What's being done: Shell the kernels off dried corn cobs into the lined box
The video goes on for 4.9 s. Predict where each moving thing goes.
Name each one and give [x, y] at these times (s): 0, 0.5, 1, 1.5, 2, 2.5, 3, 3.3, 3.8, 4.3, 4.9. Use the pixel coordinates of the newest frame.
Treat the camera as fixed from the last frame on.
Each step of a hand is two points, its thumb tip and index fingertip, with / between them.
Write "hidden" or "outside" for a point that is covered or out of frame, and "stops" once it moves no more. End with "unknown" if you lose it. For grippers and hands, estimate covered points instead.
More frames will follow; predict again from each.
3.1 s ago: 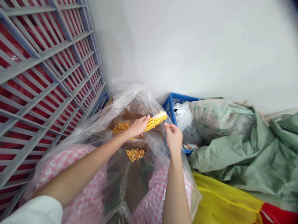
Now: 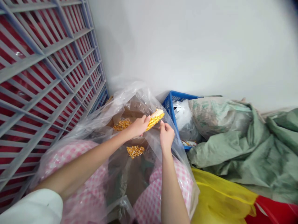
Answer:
thin metal pick: hidden hidden hidden hidden [165, 115] [166, 115] [165, 120] [167, 117] [166, 116] [165, 116] [169, 121]
left hand: [149, 117]/[147, 125] [150, 117]/[147, 124] [150, 115]/[147, 123] [149, 114]/[149, 121] [152, 116]/[154, 128] [148, 110]/[150, 122] [151, 117]/[151, 124] [151, 118]/[152, 131] [150, 114]/[151, 124] [153, 117]/[153, 129] [152, 114]/[156, 128]
right hand: [162, 121]/[159, 130] [162, 121]/[160, 130] [163, 119]/[160, 128] [163, 118]/[160, 128] [170, 116]/[163, 125] [169, 116]/[163, 124] [167, 121]/[167, 131] [169, 119]/[167, 129] [169, 119]/[167, 128] [168, 118]/[165, 128] [173, 116]/[170, 120]

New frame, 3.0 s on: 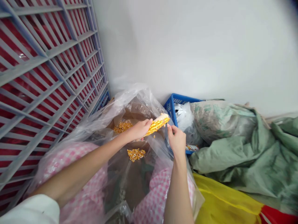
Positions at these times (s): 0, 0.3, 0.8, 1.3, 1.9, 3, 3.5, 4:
dried yellow corn cob: [156, 124] [157, 126] [156, 123] [159, 127] [160, 122] [141, 116] stops
left hand: [152, 120]/[152, 127] [153, 121]/[154, 135] [151, 118]/[153, 127] [154, 121]/[155, 133] [153, 118]/[157, 132] [133, 107]/[142, 110] unknown
right hand: [169, 125]/[169, 134] [171, 123]/[168, 132] [171, 122]/[168, 132] [170, 122]/[167, 131] [175, 119]/[172, 123] [141, 127]/[146, 123] [142, 128]/[144, 129] [143, 127]/[145, 132]

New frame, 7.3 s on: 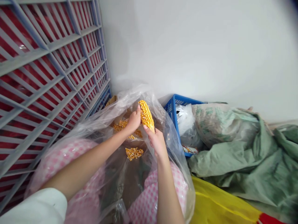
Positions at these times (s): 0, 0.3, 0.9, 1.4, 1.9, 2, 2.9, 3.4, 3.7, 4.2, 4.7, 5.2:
dried yellow corn cob: [147, 116] [147, 116] [143, 116] [140, 116] [140, 115] [141, 114] [140, 114] [143, 114] stops
left hand: [141, 106]/[145, 115] [144, 108]/[146, 114] [133, 108]/[139, 115] [136, 109]/[141, 113] [134, 109]/[142, 113] [136, 109]/[144, 113] [138, 110]/[141, 113] [142, 106]/[146, 112] [139, 104]/[144, 108] [141, 100]/[147, 107] [140, 101]/[146, 106] [143, 102]/[147, 108]

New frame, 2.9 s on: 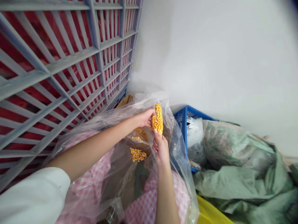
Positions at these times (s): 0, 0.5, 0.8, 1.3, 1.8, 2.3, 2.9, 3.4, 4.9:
left hand: [156, 115]/[159, 118] [162, 112]/[164, 118] [159, 109]/[162, 114] [163, 107]/[166, 114] [162, 107]/[165, 113] [165, 109]/[167, 115] [160, 109]/[161, 117] [162, 108]/[163, 116] [166, 112]/[163, 117]

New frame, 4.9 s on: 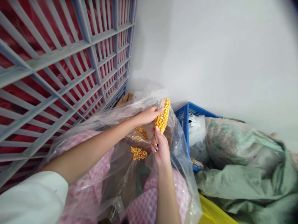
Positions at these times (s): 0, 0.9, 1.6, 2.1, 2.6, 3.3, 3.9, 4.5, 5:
left hand: [165, 109]/[163, 115] [161, 107]/[156, 117] [160, 106]/[161, 117] [162, 106]/[163, 115] [166, 109]/[169, 117] [168, 108]/[165, 119] [167, 106]/[167, 117] [169, 110]/[168, 118] [172, 116]/[166, 122]
right hand: [157, 127]/[153, 131] [155, 127]/[154, 134] [159, 128]/[154, 131] [161, 128]/[151, 129] [164, 130]/[154, 130] [159, 129]/[150, 130] [160, 130]/[151, 131] stops

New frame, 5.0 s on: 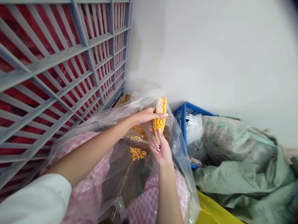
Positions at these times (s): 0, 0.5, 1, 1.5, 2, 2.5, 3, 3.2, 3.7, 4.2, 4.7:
left hand: [168, 115]/[164, 121] [167, 112]/[163, 120] [168, 119]/[161, 124] [166, 113]/[160, 123] [168, 114]/[163, 123] [169, 115]/[163, 124] [167, 110]/[164, 123] [167, 112]/[164, 122] [169, 113]/[167, 121] [166, 110]/[163, 121] [161, 108]/[162, 120]

